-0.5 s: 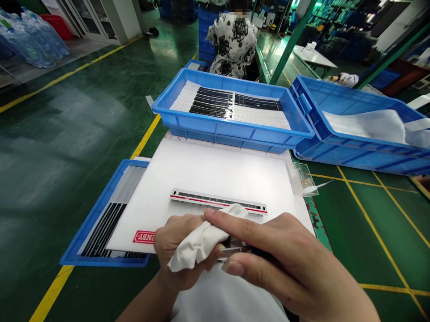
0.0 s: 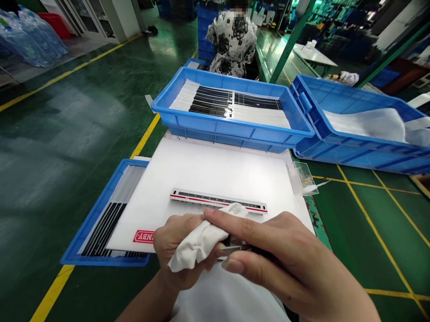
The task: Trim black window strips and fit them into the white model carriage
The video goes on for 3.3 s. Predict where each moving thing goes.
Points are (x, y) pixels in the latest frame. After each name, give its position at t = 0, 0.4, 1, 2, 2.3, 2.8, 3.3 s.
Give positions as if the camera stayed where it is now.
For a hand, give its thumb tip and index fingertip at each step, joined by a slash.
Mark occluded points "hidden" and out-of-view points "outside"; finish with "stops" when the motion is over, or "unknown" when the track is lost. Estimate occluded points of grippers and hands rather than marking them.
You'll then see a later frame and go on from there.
white cloth: (202, 240) (202, 241) (202, 244) (201, 245) (201, 246) stops
blue-handled craft knife: (236, 248) (237, 249) (241, 254) (238, 255) (239, 256) (238, 257) (241, 260)
left hand: (234, 240)/(215, 255) (232, 244)/(212, 261) (231, 239)/(210, 265) (233, 247)/(209, 266) (232, 241)/(212, 266) (231, 240)/(214, 266) (231, 249)/(214, 268)
right hand: (226, 265)/(201, 218) (226, 261)/(202, 217) (225, 269)/(204, 221) (226, 264)/(204, 222) (224, 264)/(202, 223) (225, 263)/(202, 223) (224, 273)/(202, 227)

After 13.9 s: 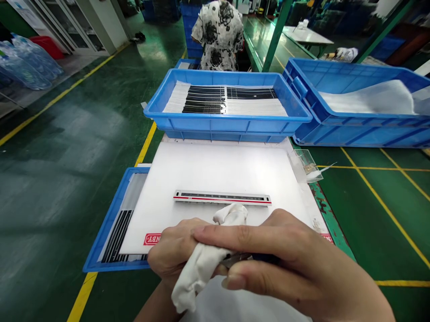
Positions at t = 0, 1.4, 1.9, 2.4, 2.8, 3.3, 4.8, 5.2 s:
white cloth: hidden hidden hidden (205, 265) (210, 227) (262, 207) hidden hidden
blue-handled craft knife: (249, 258) (249, 258) (246, 260) (250, 257) (261, 235) (308, 218) hidden hidden
right hand: (224, 283)/(180, 239) (226, 280)/(189, 233) (225, 295)/(181, 239) (224, 287)/(194, 241) (235, 248)/(205, 202) (303, 209)/(254, 179) unknown

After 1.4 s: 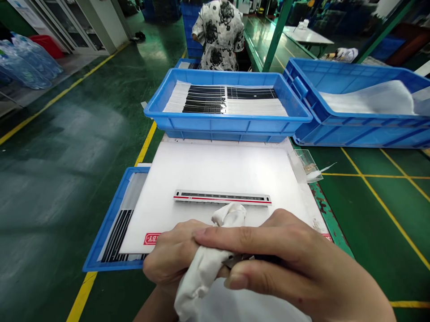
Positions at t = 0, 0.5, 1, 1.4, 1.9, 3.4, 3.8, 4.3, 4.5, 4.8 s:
white cloth: hidden hidden (205, 264) (211, 226) (263, 207) hidden hidden hidden hidden hidden
blue-handled craft knife: (250, 258) (247, 259) (251, 256) (262, 235) (308, 218) hidden hidden hidden hidden hidden
right hand: (227, 279)/(191, 232) (226, 294)/(183, 237) (225, 286)/(194, 240) (236, 247)/(206, 201) (304, 208)/(255, 179) unknown

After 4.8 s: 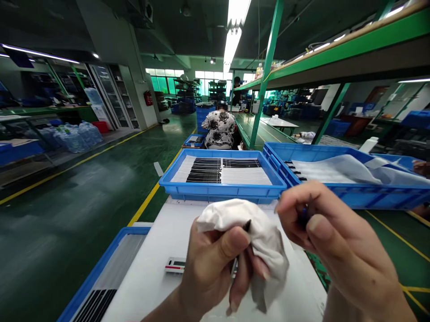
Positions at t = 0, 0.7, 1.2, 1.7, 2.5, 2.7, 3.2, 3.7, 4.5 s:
white cloth: (254, 229) (218, 267) (216, 269) (215, 268) (213, 267) (213, 265) (213, 268) (215, 273) (215, 273)
blue-handled craft knife: (304, 215) (253, 280) (245, 278) (243, 277) (240, 277) (240, 276) (240, 279) (243, 284) (243, 282)
left hand: (242, 231)/(265, 253) (245, 288)/(238, 272) (240, 276)/(230, 282) unknown
right hand: (303, 218)/(278, 217) (235, 295)/(253, 301) (225, 286)/(246, 300) (222, 287)/(249, 297) (220, 284)/(244, 297) (219, 283)/(242, 296) (220, 288)/(242, 301) (221, 291)/(246, 307) (223, 292)/(231, 309)

